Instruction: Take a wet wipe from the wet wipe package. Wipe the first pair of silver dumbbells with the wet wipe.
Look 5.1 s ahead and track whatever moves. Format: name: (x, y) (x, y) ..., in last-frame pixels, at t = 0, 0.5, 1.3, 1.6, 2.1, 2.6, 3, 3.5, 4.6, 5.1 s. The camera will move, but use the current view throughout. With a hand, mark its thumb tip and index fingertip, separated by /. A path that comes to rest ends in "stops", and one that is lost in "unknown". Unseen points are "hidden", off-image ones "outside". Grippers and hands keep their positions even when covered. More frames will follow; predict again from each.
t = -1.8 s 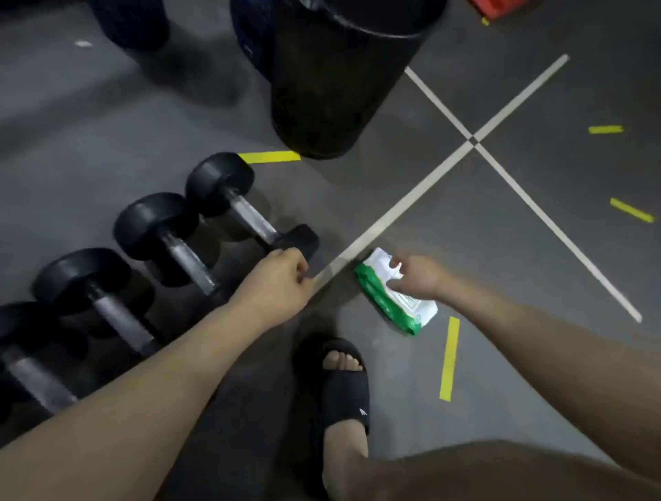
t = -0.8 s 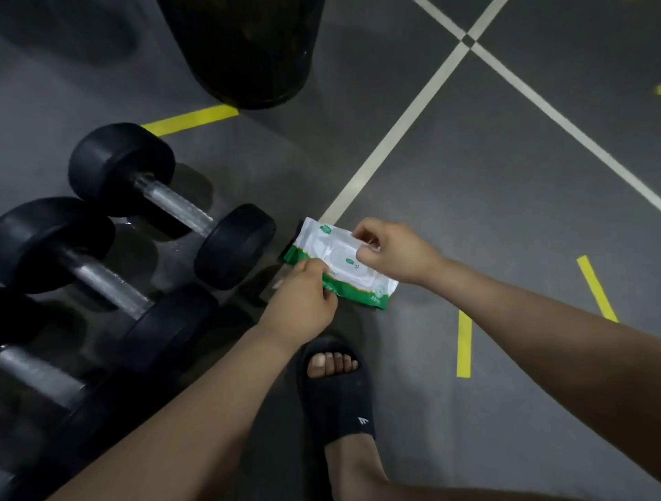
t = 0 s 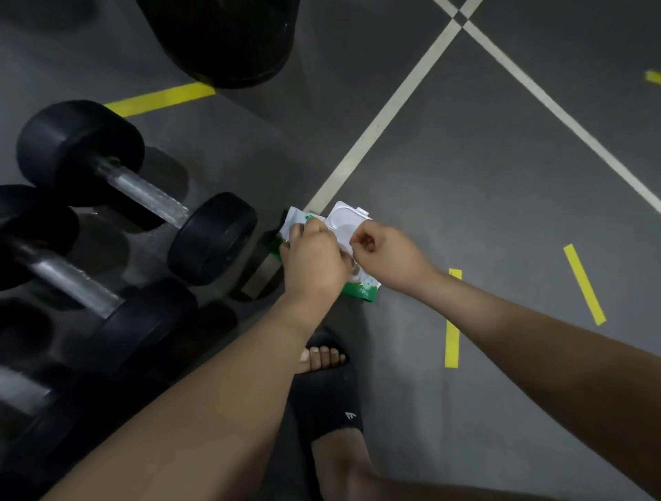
green and white wet wipe package: (335, 256) (327, 254) (325, 254) (326, 255) (325, 255) (329, 257) (332, 250) (336, 240) outside hidden
white wet wipe: hidden hidden hidden hidden hidden (341, 230) (341, 210) (384, 179) outside outside
left hand: (340, 250)/(330, 249) (307, 244)/(306, 249) (306, 242)/(304, 249) (307, 244)/(305, 250) (309, 244)/(306, 249) (313, 243)/(308, 248) (320, 243)/(314, 247) (345, 254)/(322, 219) unknown
right hand: (359, 248)/(355, 250) (339, 252)/(340, 256) (339, 252)/(343, 257) (347, 247)/(347, 252) (329, 255)/(336, 243) (350, 212)/(354, 219) (355, 190)/(355, 200) (420, 100)/(414, 106) unknown

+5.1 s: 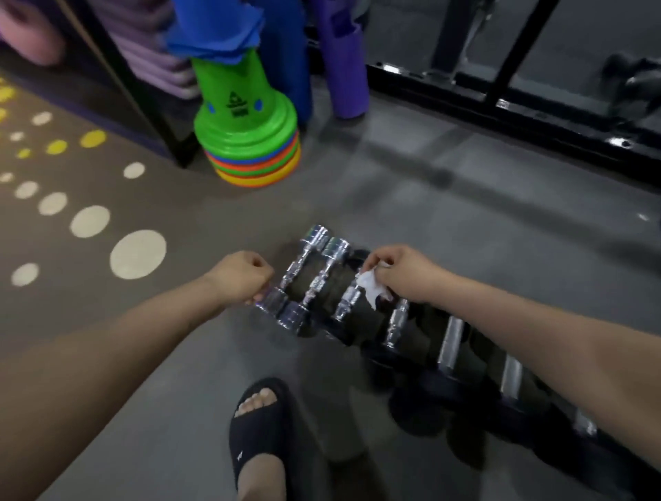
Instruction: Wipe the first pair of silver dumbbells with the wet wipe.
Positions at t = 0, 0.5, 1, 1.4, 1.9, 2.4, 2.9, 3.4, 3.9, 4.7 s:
white wet wipe: (373, 286) (324, 273) (324, 276) (302, 262) (294, 248) (289, 256) (293, 254) (284, 265) (286, 265) (276, 271)
left hand: (266, 276)/(264, 291) (227, 289)/(222, 307) (254, 275)/(252, 283) (275, 278)/(267, 278) (284, 291)/(276, 279) (282, 295)/(270, 282) (284, 296)/(269, 282) (286, 297)/(267, 281) (279, 296)/(263, 283) (271, 290)/(261, 281)
right hand: (379, 273)/(367, 277) (324, 273)/(325, 268) (323, 270)/(327, 269) (308, 257)/(300, 258) (300, 246)/(298, 243) (293, 253)/(290, 255) (300, 255)/(293, 253) (292, 263)/(285, 262) (292, 261)/(287, 262) (282, 273)/(278, 274)

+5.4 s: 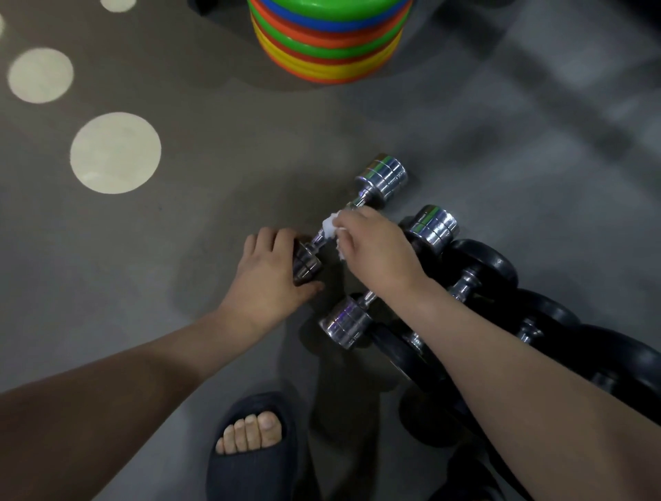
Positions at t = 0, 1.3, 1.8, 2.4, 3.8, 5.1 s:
white wet wipe: (332, 227) (360, 190) (338, 211) (341, 220) (321, 232) (337, 240)
small silver dumbbell: (340, 220) (338, 219) (338, 217) (333, 216) (329, 228) (343, 241)
left hand: (318, 288)/(298, 239) (318, 280)/(291, 240) (315, 281)/(290, 242) (316, 278)/(287, 237) (306, 289)/(278, 259) (319, 294)/(297, 270)
right hand: (346, 232)/(340, 226) (374, 191)/(369, 182) (349, 217)/(343, 209) (347, 219)/(346, 216) (331, 233)/(325, 226) (345, 251)/(333, 236)

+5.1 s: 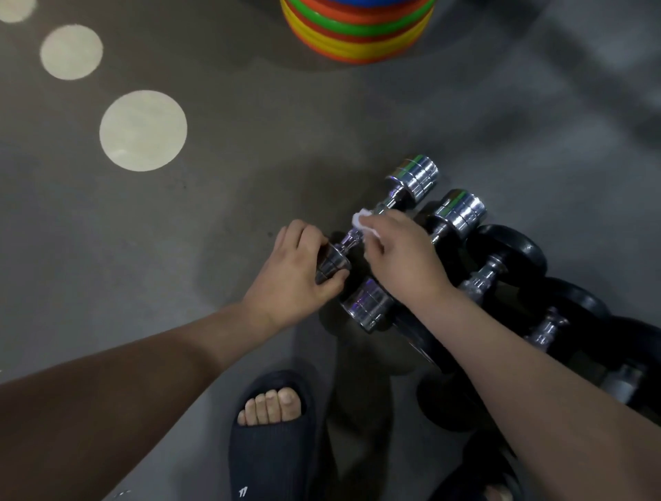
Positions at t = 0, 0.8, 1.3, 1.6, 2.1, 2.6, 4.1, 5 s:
white wet wipe: (362, 221) (335, 233) (346, 210) (368, 187) (348, 192) (335, 196) (321, 236) (343, 223)
small silver dumbbell: (370, 221) (363, 214) (355, 207) (352, 204) (347, 194) (341, 191) (343, 210) (335, 212)
left hand: (343, 274)/(321, 251) (326, 260)/(311, 233) (324, 245)/(302, 238) (339, 266)/(303, 234) (320, 256)/(296, 216) (305, 255)/(284, 225) (320, 287)/(295, 259) (336, 236)/(318, 231)
right hand: (370, 233)/(358, 218) (348, 245)/(333, 232) (359, 217)/(345, 208) (379, 195)/(369, 184) (361, 201)/(351, 192) (347, 207)/(340, 199) (337, 250)/(326, 243) (348, 209)/(346, 210)

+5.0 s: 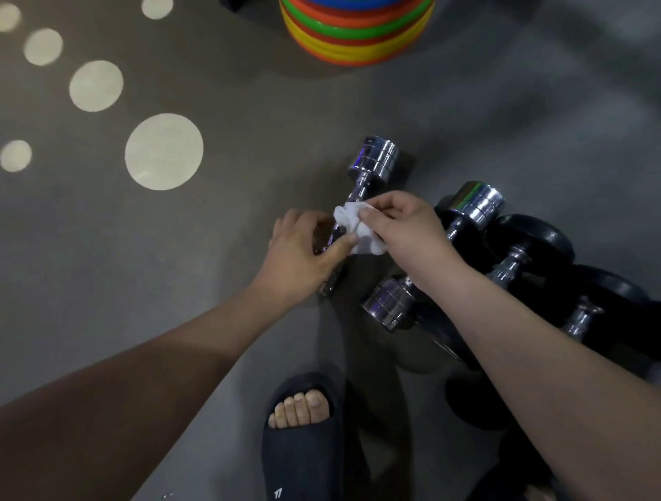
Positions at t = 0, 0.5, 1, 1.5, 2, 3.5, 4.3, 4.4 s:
white wet wipe: (358, 224) (369, 206) (348, 223) (362, 230) (371, 223) (384, 210) (369, 259) (369, 266)
small silver dumbbell: (349, 211) (349, 211) (349, 211) (349, 216) (360, 220) (359, 226) (351, 269) (354, 267)
left hand: (353, 238)/(334, 233) (337, 218)/(343, 227) (321, 226)/(329, 217) (361, 213)/(353, 228) (367, 211)/(360, 212) (379, 205)/(376, 215) (380, 253)/(362, 290) (379, 268)/(357, 292)
right hand: (363, 210)/(360, 211) (411, 201)/(402, 198) (386, 224)/(389, 226) (373, 227)/(369, 237) (367, 222)/(366, 229) (395, 218)/(384, 228) (370, 174)/(385, 208) (374, 167)/(392, 202)

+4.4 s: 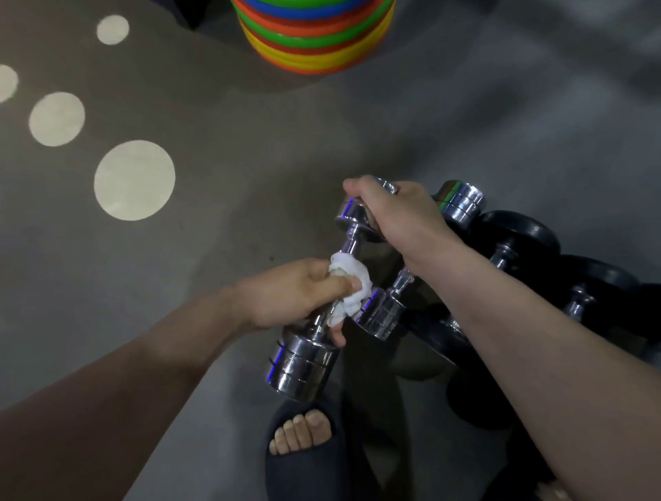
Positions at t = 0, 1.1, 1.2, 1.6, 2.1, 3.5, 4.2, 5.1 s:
white wet wipe: (351, 283) (376, 215) (379, 201) (386, 201) (383, 203) (358, 185) (351, 194) (346, 191)
small silver dumbbell: (335, 288) (358, 212) (361, 200) (371, 193) (364, 197) (360, 182) (356, 187) (356, 190)
left hand: (361, 283)/(342, 310) (369, 228)/(365, 238) (372, 212)/(365, 219) (383, 213)/(371, 198) (368, 212)/(356, 200) (344, 194)/(364, 201) (364, 213)/(345, 196) (358, 220)/(336, 222)
right hand: (346, 180)/(368, 215) (381, 107)/(389, 116) (375, 97)/(388, 100) (392, 118)/(410, 102) (384, 131)/(398, 118) (384, 103)/(392, 102) (375, 104)/(389, 105) (371, 112)/(391, 100)

